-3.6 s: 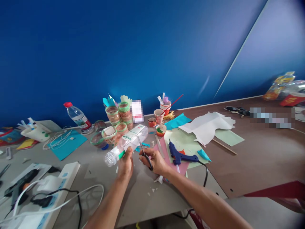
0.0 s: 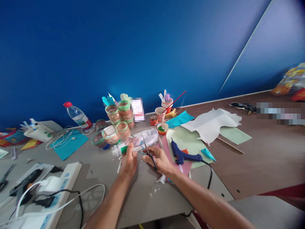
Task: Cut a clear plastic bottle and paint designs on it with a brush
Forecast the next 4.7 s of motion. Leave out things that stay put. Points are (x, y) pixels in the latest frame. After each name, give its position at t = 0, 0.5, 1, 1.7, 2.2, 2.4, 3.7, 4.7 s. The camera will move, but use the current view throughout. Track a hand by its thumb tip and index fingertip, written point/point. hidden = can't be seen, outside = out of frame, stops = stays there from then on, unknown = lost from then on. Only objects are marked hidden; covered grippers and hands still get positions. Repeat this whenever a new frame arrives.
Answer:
clear plastic bottle with green label: (134, 143) (135, 144) (136, 145) (128, 143) (118, 143) (117, 143) (131, 149) (148, 140)
black-handled scissors: (148, 153) (147, 153) (154, 156) (169, 139) (154, 144) (150, 152) (146, 161) (146, 161)
slim utility knife: (161, 146) (161, 146) (161, 146) (161, 146) hidden hidden (161, 129) (160, 143)
right hand: (141, 158)/(143, 155) (144, 154)/(148, 164) (157, 158)/(151, 166) (163, 139)/(161, 131) (155, 148)/(158, 138) (153, 154)/(157, 147) (163, 138)/(162, 138) (152, 151)/(153, 146)

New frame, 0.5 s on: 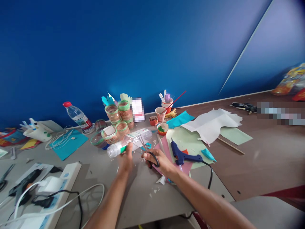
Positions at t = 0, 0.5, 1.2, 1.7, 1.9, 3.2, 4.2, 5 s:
clear plastic bottle with green label: (135, 144) (136, 145) (128, 143) (118, 143) (117, 144) (131, 149) (148, 140) (147, 147)
black-handled scissors: (147, 153) (155, 156) (169, 140) (154, 145) (150, 152) (146, 162) stops
slim utility knife: (162, 147) (162, 147) (162, 147) hidden hidden (161, 130) (160, 144) (172, 152)
right hand: (144, 154)/(148, 164) (157, 158)/(151, 166) (164, 139)/(161, 131) (155, 149)/(158, 138) (153, 154)/(157, 147) (163, 138)/(163, 138) (152, 152)/(153, 147) (173, 157)/(179, 163)

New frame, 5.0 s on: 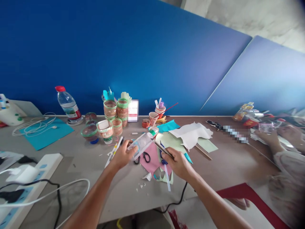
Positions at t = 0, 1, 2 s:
clear plastic bottle with green label: (141, 144) (136, 137) (135, 143)
slim utility knife: (163, 150) (151, 145) (144, 139)
left hand: (137, 148)/(134, 144) (132, 148)/(127, 136) (133, 151)/(127, 142)
right hand: (163, 154)/(168, 160) (156, 150)/(157, 155) (150, 139)/(147, 140)

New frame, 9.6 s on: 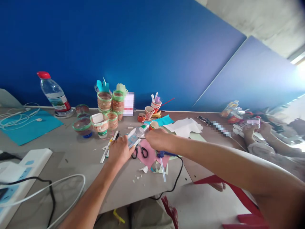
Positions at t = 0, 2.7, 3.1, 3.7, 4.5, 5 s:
slim utility knife: (143, 138) hidden (143, 136) (146, 135) (146, 147) (147, 140)
left hand: (133, 145)/(126, 138) (132, 147)/(130, 138) (132, 148)/(130, 135) (133, 148)/(134, 137) (134, 149)/(133, 137) (132, 144)/(128, 137)

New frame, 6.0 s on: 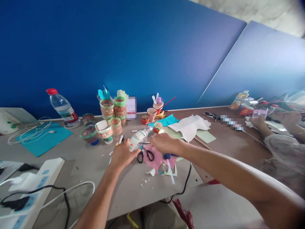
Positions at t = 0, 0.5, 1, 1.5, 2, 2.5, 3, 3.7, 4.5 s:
clear plastic bottle with green label: (139, 138) (140, 138) (141, 138) (139, 139) (137, 135) (135, 131) (136, 130) (141, 139) (140, 139)
slim utility knife: (148, 143) (147, 143) (145, 147) (147, 149) (160, 127) (151, 139) (144, 149) stops
right hand: (155, 146)/(155, 149) (155, 148)/(152, 146) (153, 152)/(149, 146) (152, 151)/(150, 149) (161, 129)/(163, 135) (153, 146)/(150, 139) unknown

